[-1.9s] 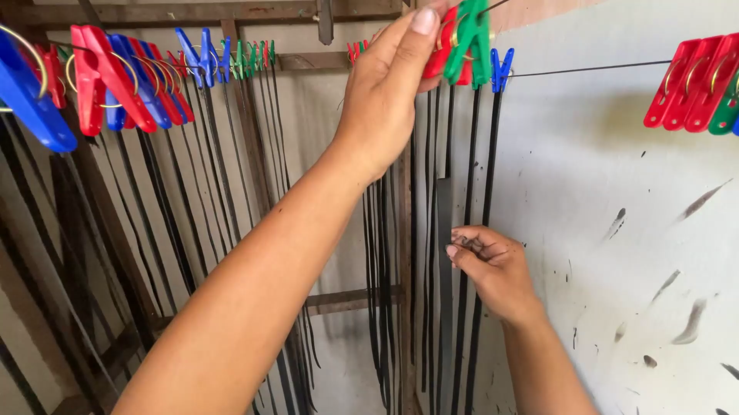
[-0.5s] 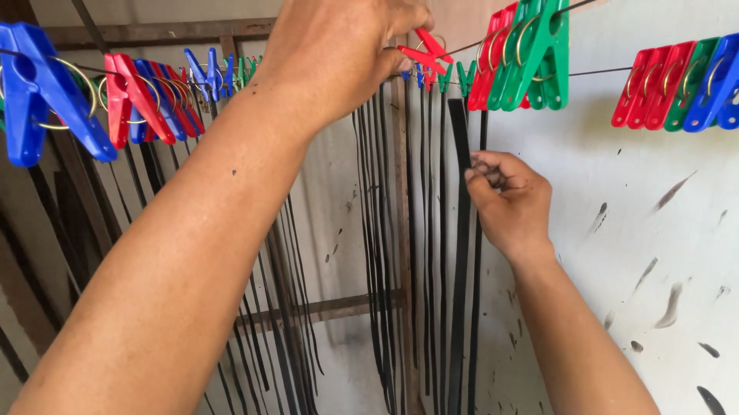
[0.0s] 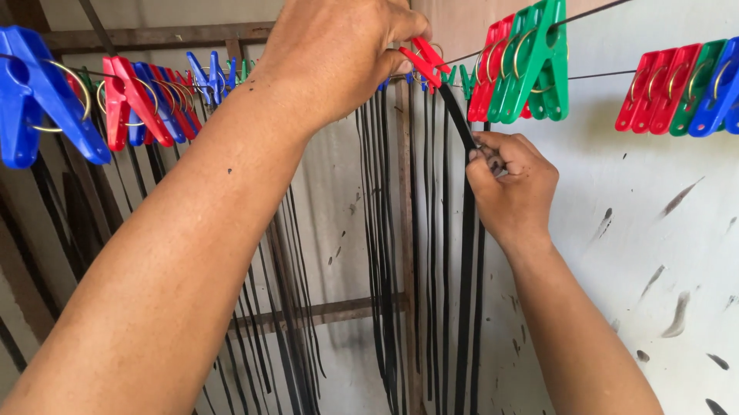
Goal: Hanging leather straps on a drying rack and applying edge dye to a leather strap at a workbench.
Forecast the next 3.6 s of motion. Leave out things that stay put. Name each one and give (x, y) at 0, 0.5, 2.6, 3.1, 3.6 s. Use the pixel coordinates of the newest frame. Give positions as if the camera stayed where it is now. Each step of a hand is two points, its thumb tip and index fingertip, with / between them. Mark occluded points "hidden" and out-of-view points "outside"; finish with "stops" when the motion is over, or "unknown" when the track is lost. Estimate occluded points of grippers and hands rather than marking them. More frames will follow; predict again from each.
black leather strap: (468, 242) (460, 239) (463, 235) (449, 231) (452, 227)
right hand: (479, 156)/(475, 137) (461, 170)/(459, 161) (456, 159)/(444, 151) (453, 149)/(442, 138) (443, 138)/(439, 146)

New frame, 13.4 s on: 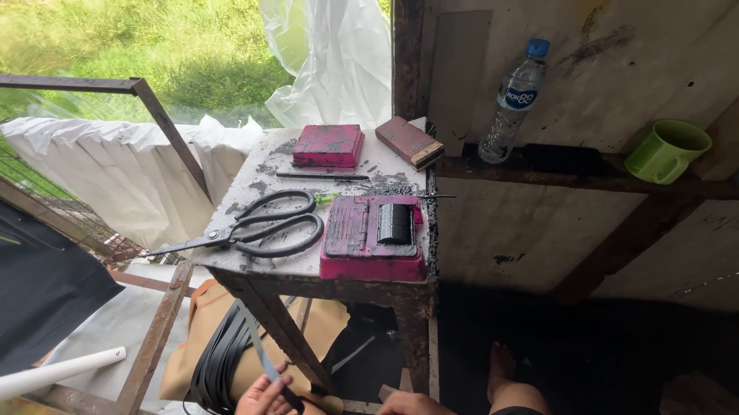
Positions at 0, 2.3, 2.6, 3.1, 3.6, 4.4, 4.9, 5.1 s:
black leather strap: (263, 360) outside outside (449, 356) (443, 396) (390, 395) outside (360, 410)
right hand: outside outside outside (524, 348)/(520, 340) (522, 378)/(521, 388) (498, 401)/(472, 379) outside outside

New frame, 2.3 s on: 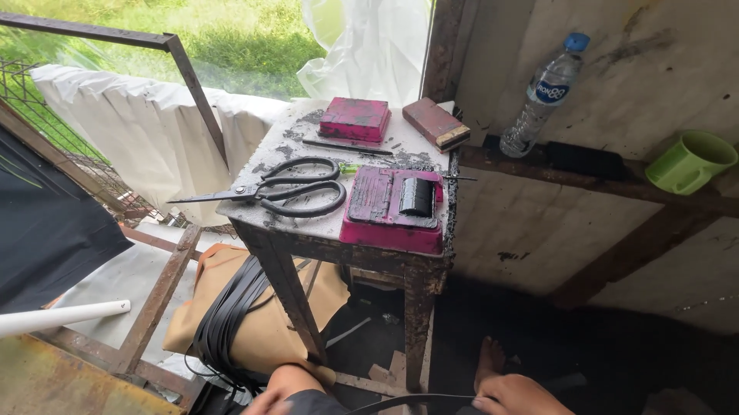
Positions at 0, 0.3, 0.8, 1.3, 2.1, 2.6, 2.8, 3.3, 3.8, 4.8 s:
black leather strap: (410, 399) (426, 394) (449, 332) (439, 367) (390, 359) (377, 385) (364, 364) (255, 163) (345, 138) (286, 142)
right hand: (472, 401)/(486, 411) (433, 395)/(451, 399) (523, 330)/(519, 322) (518, 356)/(516, 366) (492, 375)/(468, 354) outside (521, 400)/(524, 405) (460, 260)/(462, 243) (431, 187)/(431, 173) (423, 188)/(424, 185)

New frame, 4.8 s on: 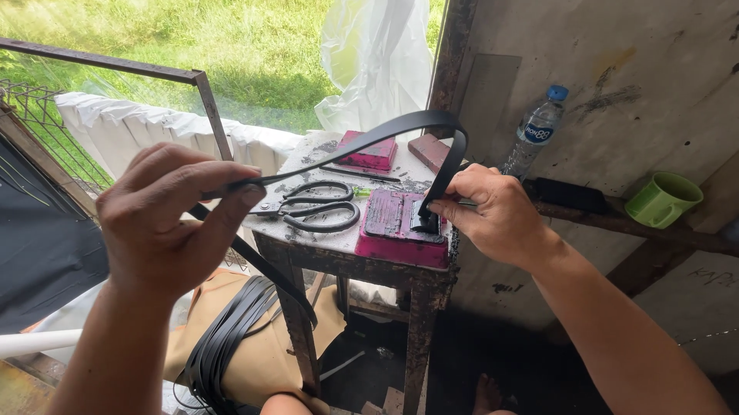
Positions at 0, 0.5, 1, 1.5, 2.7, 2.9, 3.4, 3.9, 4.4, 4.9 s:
black leather strap: (323, 161) (267, 146) (229, 138) (216, 159) (336, 197) (339, 199) (384, 205) (431, 213) (467, 219) (470, 216)
left hand: (258, 183)/(251, 178) (187, 174)/(173, 163) (155, 161)/(139, 147) (142, 165)/(134, 150) (307, 196)/(312, 189) (316, 193)/(320, 188) (353, 198)/(352, 201) (407, 209)/(402, 213) (440, 215)/(438, 214) (453, 210)/(441, 217)
right hand: (433, 208)/(434, 206) (426, 207)/(427, 209) (424, 209)/(410, 194) (416, 211)/(407, 202) (423, 208)/(410, 207) (431, 209)/(418, 208) (475, 215)/(465, 215) (527, 228)/(519, 222) (561, 237)/(553, 232) (523, 224)/(511, 214)

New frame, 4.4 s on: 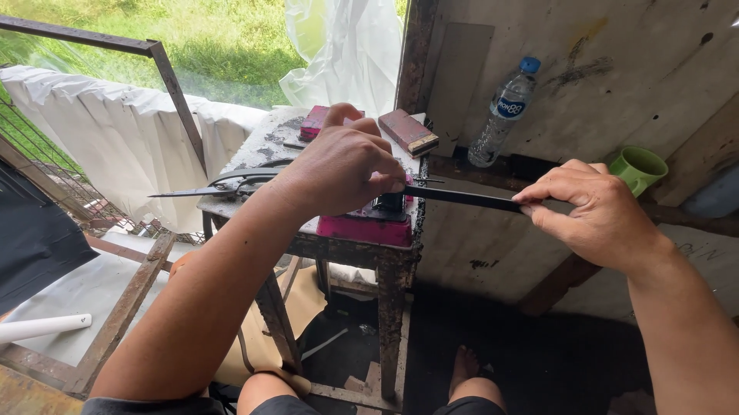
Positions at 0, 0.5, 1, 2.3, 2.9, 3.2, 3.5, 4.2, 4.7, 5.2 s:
black leather strap: (433, 194) (433, 190) (414, 180) (358, 185) (426, 196) (446, 200) (444, 197) (366, 185) (331, 179) (375, 188)
left hand: (404, 190)/(402, 189) (416, 184)/(404, 191) (403, 181)/(404, 183) (303, 177)/(305, 182) (378, 192)/(376, 190) (399, 193)/(399, 191) (407, 185)/(405, 189) (285, 180)/(291, 178) (259, 168)/(261, 166) (304, 179)/(303, 183)
right hand: (525, 210)/(517, 206) (486, 197)/(474, 187) (428, 179)/(418, 179) (431, 188)/(416, 187) (505, 204)/(488, 200) (524, 209)/(509, 204) (500, 200)/(478, 196) (454, 183)/(433, 182) (419, 188)/(401, 184) (465, 198)/(447, 192)

